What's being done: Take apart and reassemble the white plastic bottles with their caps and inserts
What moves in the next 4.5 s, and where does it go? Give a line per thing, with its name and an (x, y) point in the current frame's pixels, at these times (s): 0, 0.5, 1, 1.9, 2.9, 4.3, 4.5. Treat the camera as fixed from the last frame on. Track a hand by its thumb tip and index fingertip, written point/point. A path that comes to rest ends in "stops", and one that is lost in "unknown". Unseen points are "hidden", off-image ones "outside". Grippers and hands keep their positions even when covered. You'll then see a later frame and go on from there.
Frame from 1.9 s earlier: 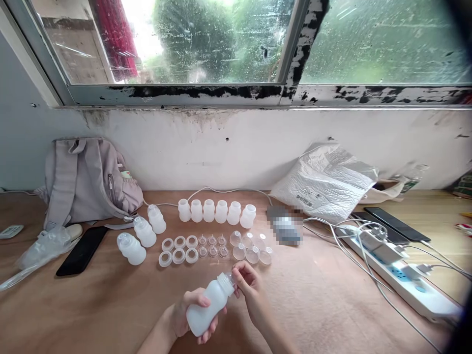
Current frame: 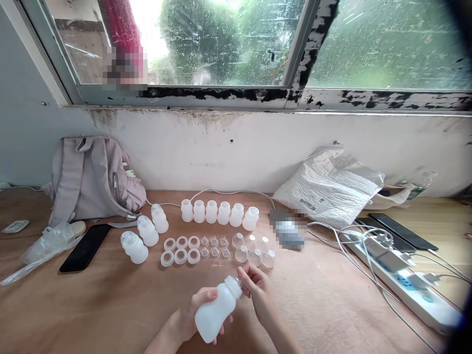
white plastic bottle: (215, 313) (222, 312) (215, 319) (216, 310) (195, 280) (175, 215) (175, 215)
white screw collar ring: (232, 287) (236, 287) (235, 290) (234, 285) (234, 286) (214, 310) (213, 308)
clear silicone nipple: (240, 281) (242, 279) (241, 283) (240, 276) (239, 279) (219, 299) (218, 298)
left hand: (217, 289)/(232, 302) (227, 299)/(234, 297) (215, 286)/(240, 317) (215, 281)/(238, 307) (202, 292)/(194, 261) (176, 210)/(175, 204) (177, 209)/(176, 201)
right hand: (239, 269)/(245, 283) (234, 275)/(234, 274) (235, 295)/(229, 282) (241, 282)/(236, 265) (240, 277)/(237, 270) (217, 307)/(215, 285) (214, 308)/(214, 283)

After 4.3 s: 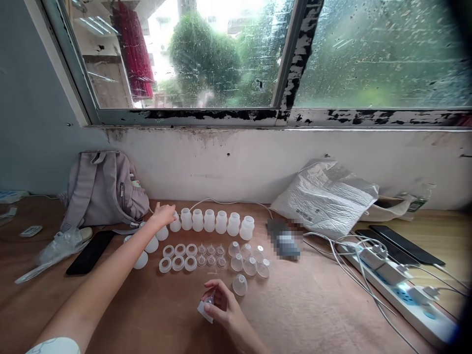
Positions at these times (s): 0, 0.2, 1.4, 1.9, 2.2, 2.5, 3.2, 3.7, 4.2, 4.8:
white screw collar ring: (205, 311) (205, 309) (203, 296) (196, 300) (168, 287) (161, 282) stops
clear silicone nipple: (210, 301) (210, 300) (209, 295) (202, 299) (205, 287) (204, 274) (201, 271) (199, 273) (199, 277) (199, 277)
white plastic bottle: (162, 232) (162, 232) (162, 232) (162, 232) (162, 232) (162, 232) (162, 232) (162, 232) (159, 230) (199, 305)
clear dome cap: (157, 217) (157, 217) (157, 217) (157, 217) (157, 217) (157, 217) (157, 217) (157, 217) (156, 218) (172, 313)
white screw collar ring: (158, 222) (158, 222) (158, 222) (158, 222) (158, 222) (158, 222) (158, 222) (158, 222) (158, 223) (182, 307)
left hand: (176, 217)/(175, 212) (177, 216)/(176, 209) (205, 307)/(208, 287) (197, 310)/(203, 289) (170, 294)/(169, 278) (163, 287)/(159, 276) (163, 286)/(160, 271) (158, 275)/(161, 260) (161, 214)/(153, 213) (185, 317)/(176, 294)
right hand: (207, 307)/(207, 289) (205, 308)/(207, 287) (208, 291)/(213, 299) (204, 298)/(205, 297) (206, 293)/(207, 285) (204, 278)/(205, 272) (204, 278)/(203, 272) (206, 279)/(204, 270) (212, 289)/(211, 280) (208, 325)/(208, 292)

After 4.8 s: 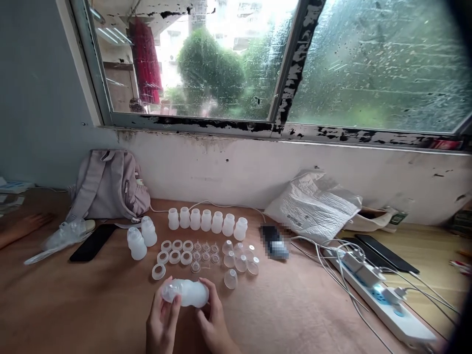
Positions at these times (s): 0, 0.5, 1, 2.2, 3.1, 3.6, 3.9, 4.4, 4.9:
white plastic bottle: (193, 294) (182, 293) (196, 304) (186, 312) (204, 352) (186, 341) outside (180, 298) (170, 237)
clear dome cap: (170, 292) (168, 273) (200, 271) (246, 282) stops
white screw collar ring: (178, 292) (173, 278) (199, 280) (192, 282) (214, 309) (201, 295) (208, 311) (216, 297) (211, 311)
clear silicone nipple: (169, 292) (168, 273) hidden (193, 273) (216, 302) (203, 288) (212, 305) (221, 296) (215, 309)
left hand: (182, 294)/(174, 277) (195, 298)/(190, 286) (202, 320)/(202, 307) (199, 314)/(195, 311) outside/(216, 351) (184, 342)/(205, 332) (188, 327)/(211, 351) (185, 304)/(180, 279) (173, 241)/(172, 226)
right hand: (200, 307)/(202, 279) (199, 302)/(191, 292) (197, 272)/(196, 262) (245, 282)/(250, 268) (205, 309)/(206, 310) (217, 288)/(211, 290) (212, 291)/(215, 300) (223, 291)/(223, 293) (213, 302)/(213, 306)

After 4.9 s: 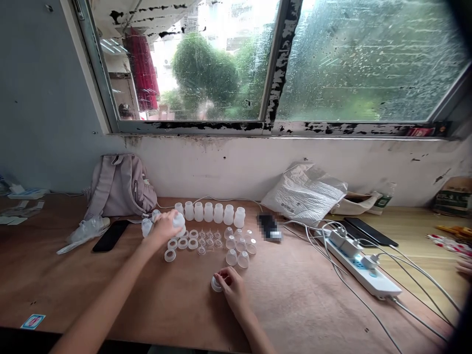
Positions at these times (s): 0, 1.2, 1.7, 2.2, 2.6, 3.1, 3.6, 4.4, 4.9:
white plastic bottle: (178, 225) (171, 220) (170, 220) stops
white screw collar ring: (216, 284) (217, 283) (217, 283) (217, 282) (208, 276) (194, 268) (192, 270) stops
clear silicone nipple: (220, 279) (220, 279) (220, 280) (220, 280) (211, 273) (197, 266) (196, 267) (193, 271) (195, 272)
left hand: (181, 227)/(179, 216) (177, 216)/(172, 208) (174, 217)/(169, 208) (186, 231)/(189, 220) (196, 282)/(204, 266) (193, 272)/(197, 260) (192, 271)/(195, 265) (192, 272)/(193, 268) (192, 275)/(193, 268)
right hand: (217, 274)/(218, 278) (218, 272)/(220, 276) (217, 273)/(219, 277) (213, 279)/(216, 277) (207, 274)/(208, 273) (193, 266)/(195, 265) (195, 266)/(194, 268) (192, 269)/(194, 272) (194, 270)/(195, 274)

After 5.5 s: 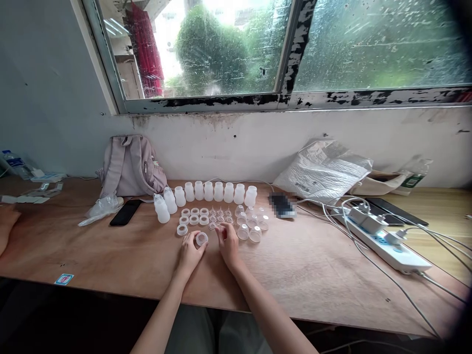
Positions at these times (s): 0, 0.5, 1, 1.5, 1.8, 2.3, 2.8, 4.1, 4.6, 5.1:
white screw collar ring: (201, 239) (192, 227) stops
white plastic bottle: (171, 204) (171, 204) (171, 204) (171, 204) (171, 204) (173, 201) (212, 215) (229, 247) (233, 250) (232, 240)
clear dome cap: (168, 193) (168, 193) (168, 193) (168, 193) (168, 193) (170, 190) (199, 199) (241, 216) (267, 208) (268, 234)
white collar with clear nipple: (169, 197) (169, 197) (169, 197) (169, 197) (169, 197) (172, 194) (203, 203) (238, 226) (240, 231) (237, 222)
left hand: (206, 242)/(203, 233) (193, 232)/(194, 226) (182, 230)/(183, 221) (181, 228)/(182, 222) (174, 205)/(173, 198) (175, 188)/(169, 188) (202, 199)/(202, 195) (234, 240)/(243, 240) (240, 240)/(244, 236) (236, 231)/(240, 228)
right hand: (218, 230)/(219, 227) (226, 227)/(222, 224) (223, 225)/(219, 222) (223, 226)/(221, 223) (223, 226)/(221, 223) (225, 225)/(226, 219) (229, 212)/(226, 207) (242, 210)/(246, 222) (275, 202)/(271, 204) (268, 231)/(273, 224)

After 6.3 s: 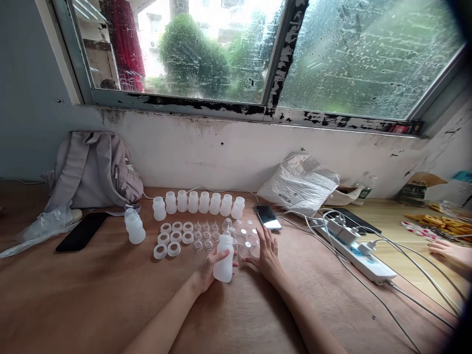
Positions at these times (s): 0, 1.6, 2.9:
white plastic bottle: (223, 262) (204, 259) (216, 256)
white collar with clear nipple: (226, 239) (217, 235) (231, 226)
left hand: (228, 250)/(231, 246) (199, 234)/(221, 248) (218, 250)/(221, 237)
right hand: (245, 252)/(257, 229) (226, 224)/(223, 227) (239, 220)/(241, 224)

